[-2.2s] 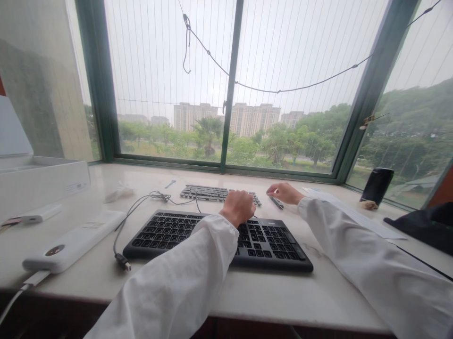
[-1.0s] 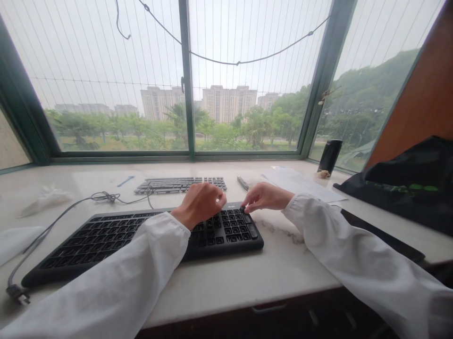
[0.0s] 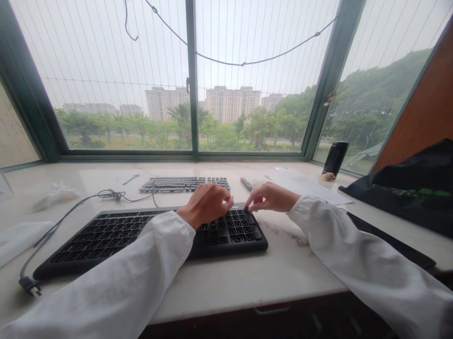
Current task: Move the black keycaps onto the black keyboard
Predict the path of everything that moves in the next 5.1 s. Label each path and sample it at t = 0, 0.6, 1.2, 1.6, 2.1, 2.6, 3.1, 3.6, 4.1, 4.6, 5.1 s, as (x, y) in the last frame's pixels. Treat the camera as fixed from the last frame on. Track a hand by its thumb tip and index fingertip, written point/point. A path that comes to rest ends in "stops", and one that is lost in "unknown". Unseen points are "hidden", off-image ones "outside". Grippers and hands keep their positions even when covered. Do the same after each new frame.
left hand: (231, 197)/(222, 207) (231, 198)/(222, 207) (232, 198)/(222, 208) (231, 198)/(222, 208) (232, 198)/(222, 207) (239, 213)/(244, 215) (240, 214)/(241, 215) (240, 214)/(241, 216) (240, 213)/(236, 219) stops

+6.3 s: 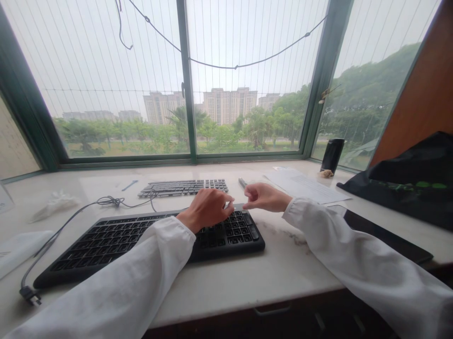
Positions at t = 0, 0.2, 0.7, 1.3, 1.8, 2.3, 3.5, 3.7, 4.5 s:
small black keycap: hidden hidden hidden hidden hidden hidden (227, 178) (229, 184) (239, 211)
left hand: (231, 203)/(235, 202) (231, 203)/(234, 202) (224, 200)/(218, 207) (220, 199)/(215, 203) (218, 194)/(212, 200) unknown
right hand: (243, 211)/(252, 200) (244, 210)/(254, 200) (244, 212)/(255, 200) (244, 213)/(256, 202) (244, 197)/(252, 196) (231, 180)/(231, 180) (227, 177)/(228, 177) (230, 185)/(230, 185) (242, 213)/(240, 212)

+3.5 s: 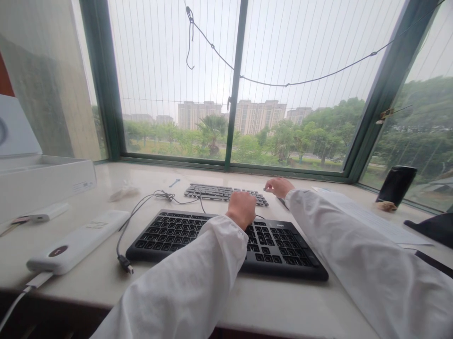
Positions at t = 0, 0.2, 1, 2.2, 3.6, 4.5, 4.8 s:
small black keycap: (265, 190) (273, 198) (287, 229) stops
left hand: (253, 206)/(250, 206) (256, 205)/(251, 207) (275, 211)/(263, 217) (283, 226)/(285, 230) (288, 233)/(277, 236) stops
right hand: (267, 190)/(266, 190) (275, 199)/(273, 199) (294, 232)/(290, 230) (293, 232)/(289, 232) (294, 233)/(291, 234) (291, 231)/(288, 229) (291, 231)/(288, 229)

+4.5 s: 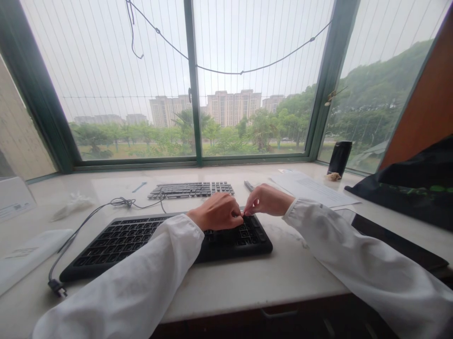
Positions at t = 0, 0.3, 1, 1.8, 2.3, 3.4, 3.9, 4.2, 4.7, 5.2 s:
left hand: (239, 217)/(230, 222) (239, 217)/(231, 222) (238, 217)/(231, 221) (233, 205)/(236, 206) (232, 202)/(231, 206) (220, 196)/(215, 199) (210, 194)/(214, 197) stops
right hand: (247, 215)/(245, 213) (246, 215)/(245, 214) (248, 215)/(246, 215) (246, 203)/(246, 204) (244, 213)/(245, 216) (232, 183)/(235, 184) (229, 184)/(231, 183) (230, 185)/(232, 183) (229, 186)/(232, 186) (234, 180)/(237, 181)

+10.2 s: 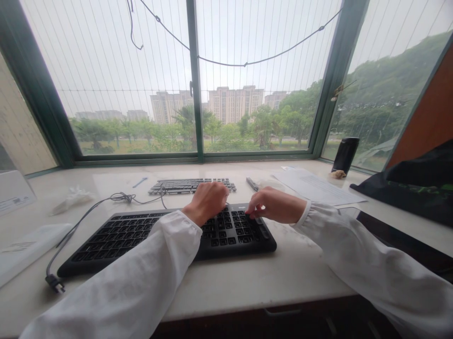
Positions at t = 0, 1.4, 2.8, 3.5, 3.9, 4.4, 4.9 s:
left hand: (224, 194)/(222, 201) (225, 193)/(222, 200) (225, 194)/(222, 201) (225, 194)/(223, 200) (225, 194)/(223, 200) (226, 194)/(223, 201) (242, 213)/(242, 218)

